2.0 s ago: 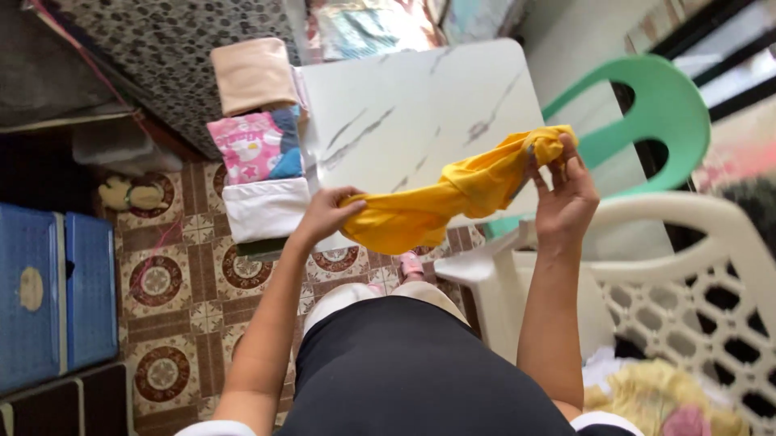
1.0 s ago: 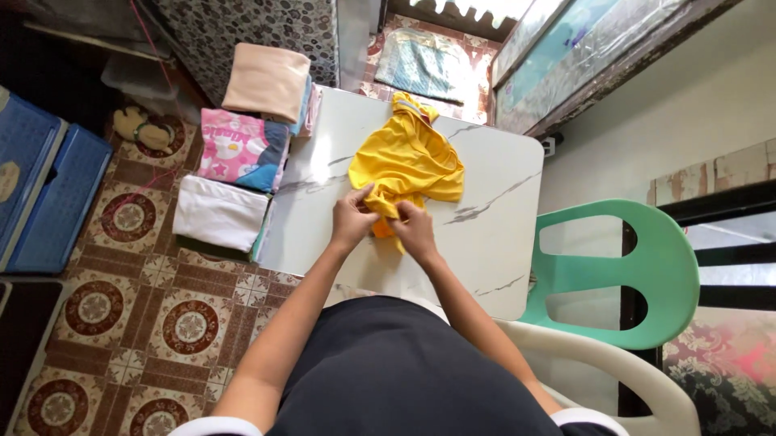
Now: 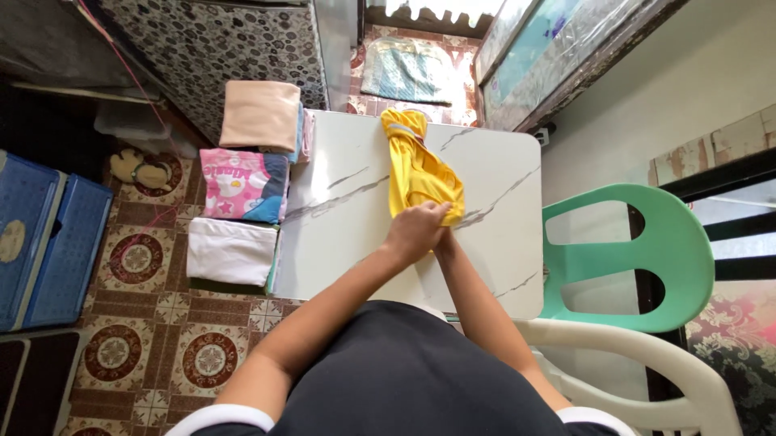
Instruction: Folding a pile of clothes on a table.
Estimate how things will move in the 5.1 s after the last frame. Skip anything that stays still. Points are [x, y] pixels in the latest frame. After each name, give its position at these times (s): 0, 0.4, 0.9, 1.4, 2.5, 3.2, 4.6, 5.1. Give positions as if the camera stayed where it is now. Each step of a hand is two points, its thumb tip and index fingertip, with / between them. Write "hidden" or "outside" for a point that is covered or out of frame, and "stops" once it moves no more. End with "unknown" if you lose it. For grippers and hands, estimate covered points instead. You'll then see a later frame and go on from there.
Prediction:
yellow T-shirt: [421, 173] [421, 190] [461, 211] [416, 206] [405, 179] [424, 177] [416, 208] [436, 194]
left hand: [443, 222]/[446, 203] [412, 221]/[423, 190] [490, 251]/[494, 263] [354, 140]/[367, 143] [373, 199]/[396, 222] [367, 192]/[366, 203] [419, 194]/[437, 188] [381, 164]/[389, 164]
right hand: [437, 198]/[420, 185] [443, 184]/[428, 176] [457, 175]/[437, 155] [445, 209]/[430, 198] [407, 185]/[392, 175] [488, 156]/[448, 149] [404, 234]/[412, 194] [453, 215]/[461, 187]

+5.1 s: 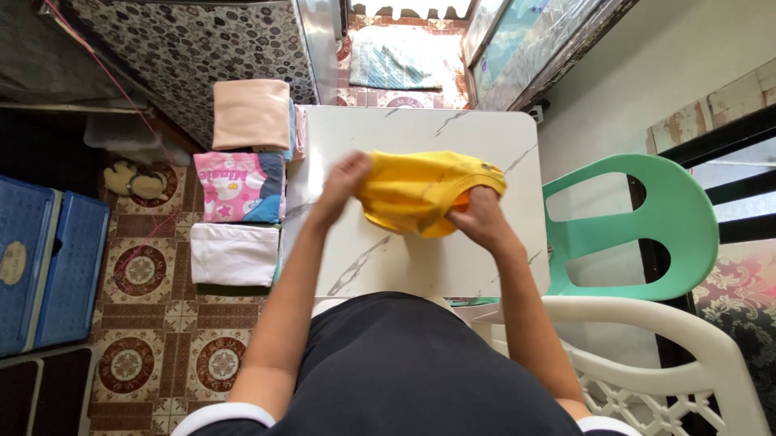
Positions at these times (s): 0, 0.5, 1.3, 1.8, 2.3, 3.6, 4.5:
yellow T-shirt: [424, 189] [396, 189] [419, 203] [426, 195] [413, 172] [434, 199] [423, 189]
left hand: [368, 162]/[376, 162] [331, 123]/[315, 106] [424, 192]/[440, 195] [401, 199]/[389, 203] [322, 136]/[323, 123] [343, 232]/[345, 236] [331, 241]/[328, 234]
right hand: [442, 210]/[449, 181] [453, 205]/[452, 217] [418, 193]/[420, 151] [445, 181]/[450, 148] [445, 204]/[476, 150] [402, 125]/[406, 102] [366, 234]/[363, 228]

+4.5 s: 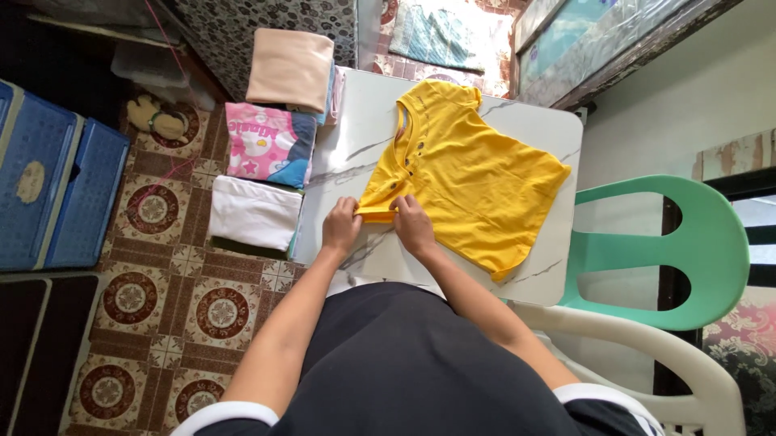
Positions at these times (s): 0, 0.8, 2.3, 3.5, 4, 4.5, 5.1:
yellow T-shirt: [464, 177] [464, 169] [449, 179] [481, 180] [489, 127] [489, 91] [445, 161]
left hand: [358, 214]/[356, 206] [381, 189]/[382, 179] [358, 184]/[351, 167] [350, 102]/[363, 106] outside/[365, 28] [347, 53]/[363, 56] [357, 213]/[353, 217]
right hand: [397, 214]/[394, 207] [477, 226]/[482, 227] [530, 256]/[528, 256] [655, 218]/[646, 219] [702, 114]/[682, 127] [639, 155]/[641, 154] [529, 233]/[536, 237]

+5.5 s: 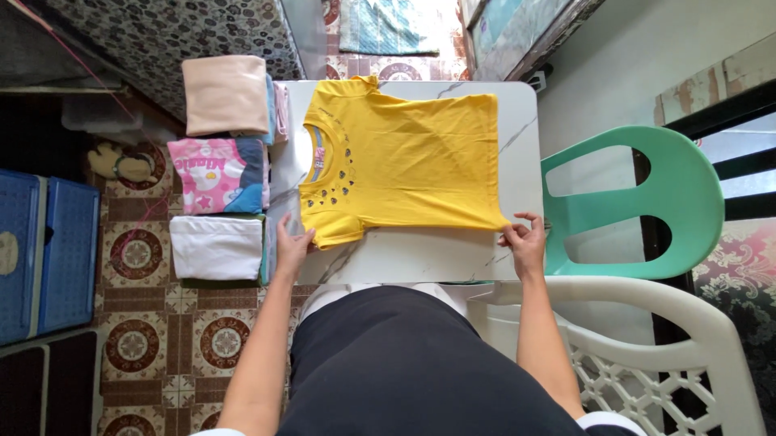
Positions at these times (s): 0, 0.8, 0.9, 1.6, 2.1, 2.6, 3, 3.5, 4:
yellow T-shirt: [403, 163] [400, 175] [400, 181] [395, 182] [393, 179] [395, 189] stops
left hand: [313, 230]/[292, 215] [307, 233]/[310, 226] [305, 243]/[307, 237] [305, 192]/[307, 199] [296, 211]/[289, 203] [297, 236]/[311, 229] [304, 229]/[310, 221] [323, 243]/[327, 218] [319, 232]/[318, 230]
right hand: [505, 225]/[515, 217] [486, 249]/[489, 242] [488, 258]/[491, 249] [486, 201]/[490, 200] [478, 224]/[495, 210] [488, 220]/[500, 212] [477, 214]/[480, 210] [420, 224]/[422, 198] [458, 211]/[480, 189]

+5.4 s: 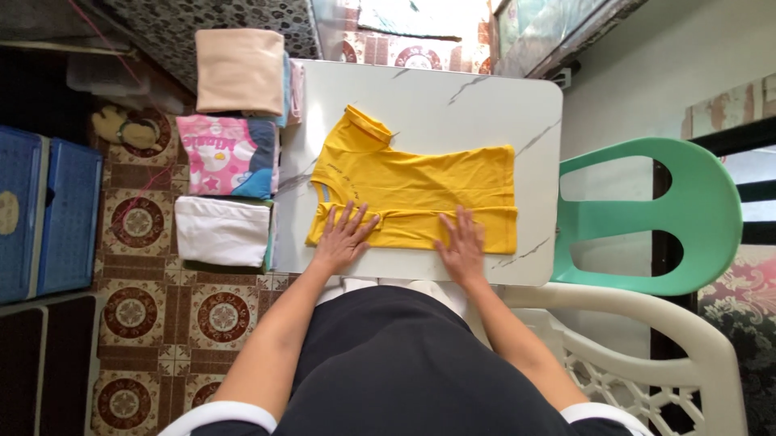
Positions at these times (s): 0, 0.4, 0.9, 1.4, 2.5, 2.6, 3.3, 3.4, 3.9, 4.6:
yellow T-shirt: [411, 195] [411, 195] [415, 199] [419, 200] [422, 220] [421, 221] [417, 226] [414, 224] [409, 223] [383, 218]
left hand: [369, 243]/[377, 217] [361, 195]/[354, 173] [338, 155]/[329, 145] [337, 155]/[331, 152] [330, 225]/[326, 221] [329, 225]/[324, 219] [316, 207]/[314, 202] [316, 198]/[310, 202] [333, 195]/[314, 188] [405, 212]/[405, 187]
right hand: [435, 242]/[442, 218] [493, 211]/[514, 190] [496, 152]/[488, 140] [505, 160]/[510, 154] [510, 230]/[515, 223] [510, 237]/[509, 228] [397, 222]/[394, 215] [431, 215]/[430, 208] [482, 222]/[503, 223] [469, 225]/[476, 225]

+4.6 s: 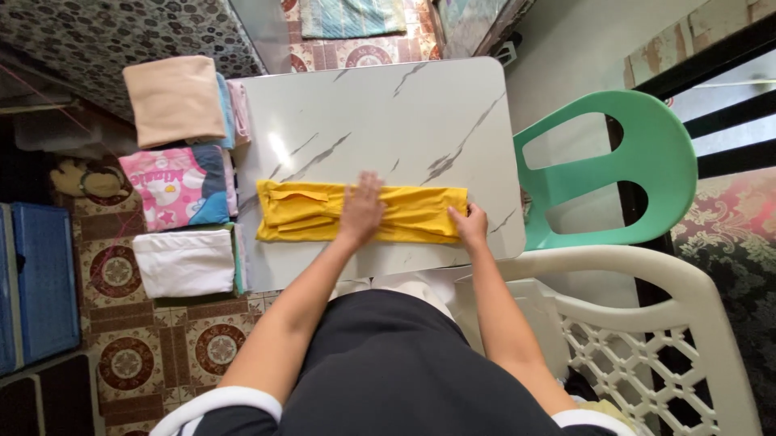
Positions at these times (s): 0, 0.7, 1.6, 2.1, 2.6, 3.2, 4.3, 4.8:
yellow T-shirt: [363, 213] [352, 213] [348, 213] [348, 213] [350, 212] [399, 214] [381, 216] [383, 223]
left hand: [383, 204]/[379, 178] [379, 195]/[403, 197] [365, 224]/[363, 195] [385, 229]/[375, 196] [405, 222]/[373, 205] [393, 196]/[419, 205] [389, 230]/[376, 200] [388, 235]/[374, 204]
right hand: [449, 207]/[457, 207] [409, 209]/[422, 199] [375, 238]/[383, 203] [410, 220]/[426, 192] [406, 218]/[407, 228] [410, 210]/[410, 220] [381, 232]/[383, 200] [401, 218]/[408, 214]

